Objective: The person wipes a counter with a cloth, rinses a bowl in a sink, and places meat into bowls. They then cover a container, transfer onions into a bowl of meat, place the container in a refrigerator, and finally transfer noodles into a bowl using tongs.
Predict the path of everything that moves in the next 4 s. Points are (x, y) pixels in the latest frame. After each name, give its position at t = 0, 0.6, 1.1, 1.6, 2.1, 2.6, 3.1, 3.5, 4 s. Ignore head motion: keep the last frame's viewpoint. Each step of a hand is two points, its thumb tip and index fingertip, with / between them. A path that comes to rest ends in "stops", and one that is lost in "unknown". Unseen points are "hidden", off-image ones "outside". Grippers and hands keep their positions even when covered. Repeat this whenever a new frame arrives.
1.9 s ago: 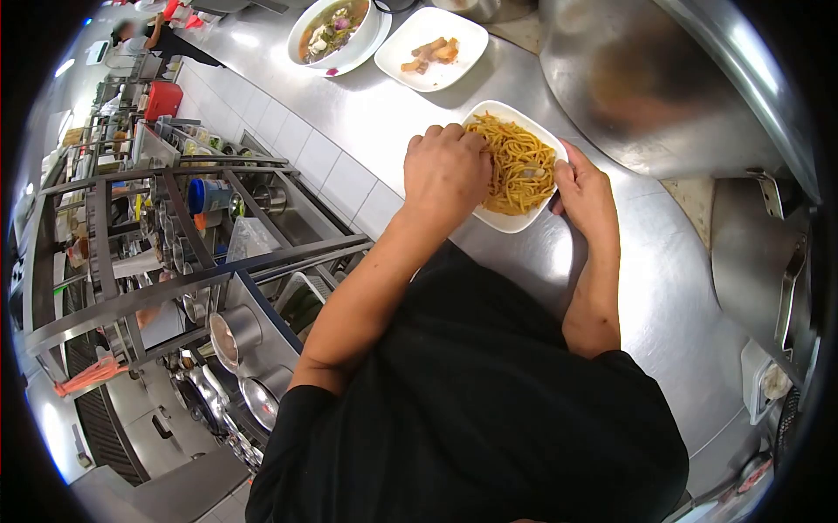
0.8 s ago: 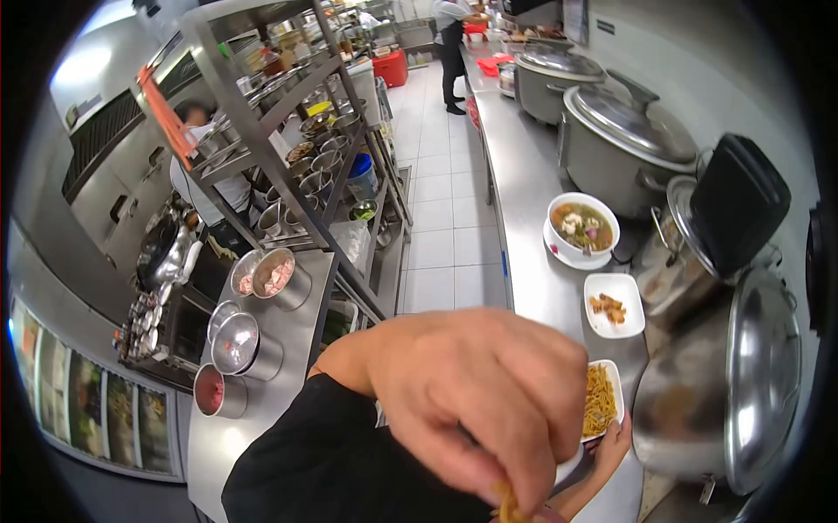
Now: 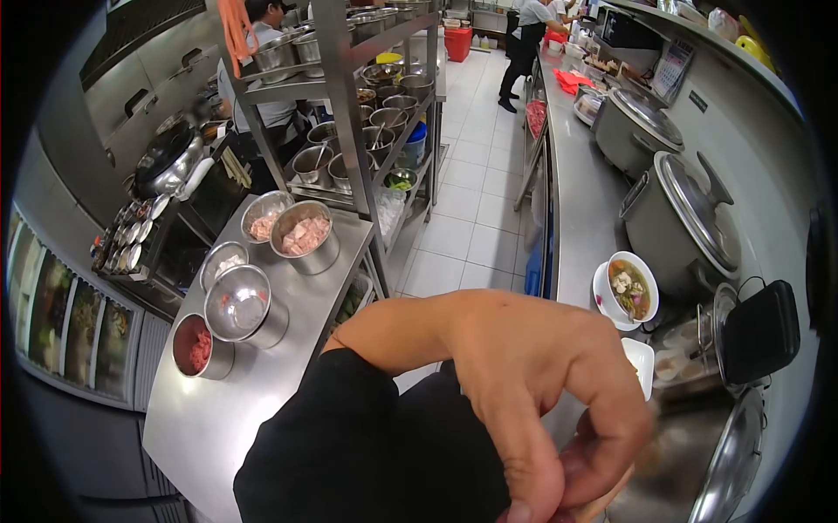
left hand: outside/(548, 509) (537, 136)/(551, 118) (498, 147)/(497, 143) (530, 107)/(530, 105) (516, 62)/(515, 61) (483, 56)/(479, 58) (415, 54)/(405, 51) (408, 55)/(403, 54) (435, 51)/(429, 50)
right hand: (613, 438)/(630, 421) (548, 265)/(554, 255) (563, 210)/(584, 203) (560, 132)/(562, 131) (530, 98)/(531, 99) (528, 82)/(529, 84) (497, 29)/(495, 28) outside outside

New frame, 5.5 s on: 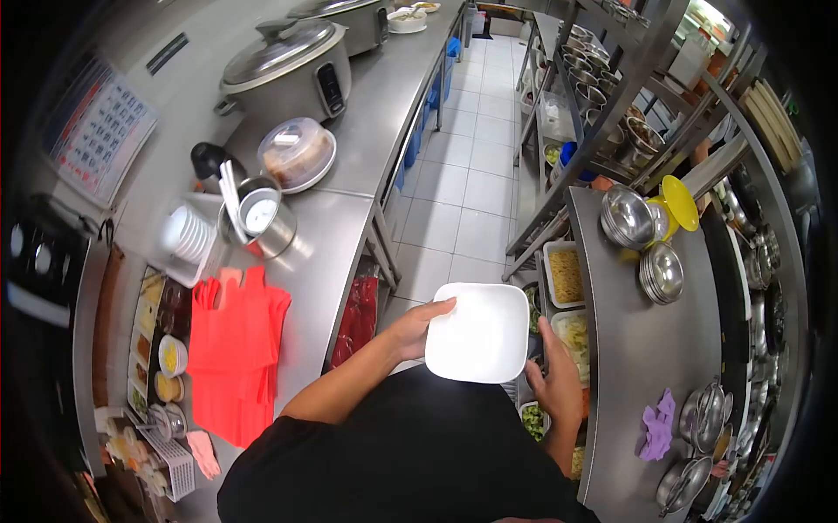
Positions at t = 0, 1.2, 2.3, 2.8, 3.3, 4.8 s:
white square bowl: (478, 332) (439, 47) (444, 6) (439, 4) (479, 31) (584, 200)
left hand: (455, 299)/(475, 305) (417, 39)/(428, 46) (429, 4)/(434, 9) (438, 6)/(433, 11) (495, 36)/(485, 43) (606, 193)/(598, 212)
right hand: (525, 367)/(538, 325) (508, 73)/(511, 71) outside outside (464, 22)/(457, 27) (539, 222)/(544, 244)

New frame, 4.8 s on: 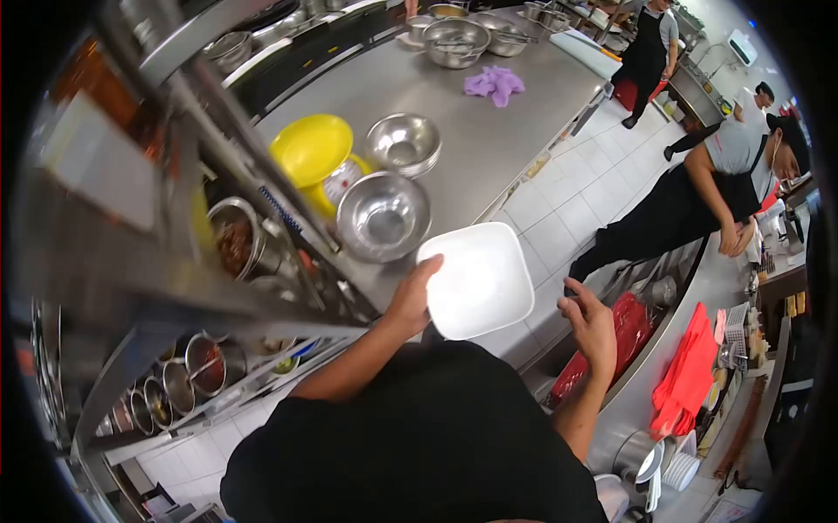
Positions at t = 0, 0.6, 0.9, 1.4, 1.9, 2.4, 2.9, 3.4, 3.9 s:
white square bowl: (477, 280) (423, 187) (434, 169) (436, 229) (414, 486) outside outside outside outside
metal tongs: (454, 46) (454, 46) (445, 50) (464, 23) (388, 423) (184, 504) outside outside outside
left hand: (437, 260)/(454, 257) (394, 188)/(393, 186) (412, 178)/(406, 183) (430, 262)/(414, 255) (439, 515)/(417, 503) outside outside outside outside
right hand: (561, 303)/(566, 285) (488, 57)/(484, 48) (446, 41)/(433, 33) (465, 21)/outside (411, 430)/(380, 440) (198, 510)/(180, 497) outside outside outside

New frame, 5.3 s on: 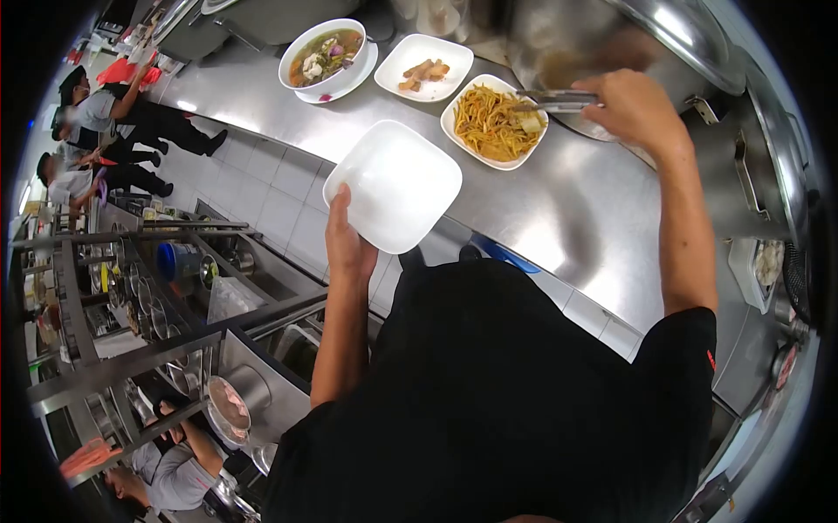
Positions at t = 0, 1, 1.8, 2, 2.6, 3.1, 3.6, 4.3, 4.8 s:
white square bowl: (394, 186) (409, 199) (395, 154) (393, 141) (438, 96) (472, 116) (438, 117) (371, 159) (410, 133)
metal tongs: (560, 101) (531, 107) (559, 69) (566, 60) hidden (534, 66) (519, 76) (511, 119) (571, 22)
clump of yellow noodles: hidden (496, 121) (500, 89) (500, 79) outside (465, 121) (443, 131) (383, 170) (414, 146)
small clump of yellow noodles: hidden hidden hidden hidden hidden hidden hidden (479, 127) (478, 39)
left hand: (344, 186)/(360, 170) (357, 200)/(375, 184) (343, 150)/(359, 139) (341, 135)/(355, 126) (377, 85)/(406, 82) (396, 98)/(436, 89) (362, 115)/(400, 101) (308, 180)/(338, 152) (340, 131)/(377, 115)
right hand: (593, 111)/(585, 91) (556, 110)/(548, 100) (596, 80)/(589, 61) (601, 69)/(594, 48) unknown

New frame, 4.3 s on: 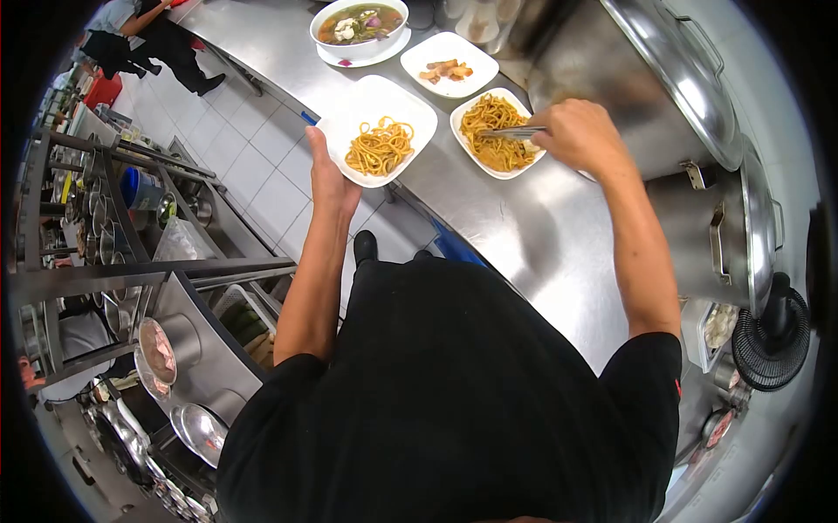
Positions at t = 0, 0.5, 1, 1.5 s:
white square bowl: (376, 131) (423, 117) (470, 129) (383, 143)
metal tongs: (521, 132) (616, 65) (568, 107) (578, 152)
clump of yellow noodles: (380, 146) (419, 131) (463, 144) (384, 155)
small clump of yellow noodles: (490, 131) (538, 50) (473, 137) (388, 150)
left hand: (310, 130)/(345, 114) (360, 92)/(395, 91) (407, 92)/(443, 96) (320, 135)/(349, 122)
right hand: (548, 136)/(545, 131) (656, 94)/(650, 66) (597, 133)/(593, 101) (595, 188)/(609, 157)

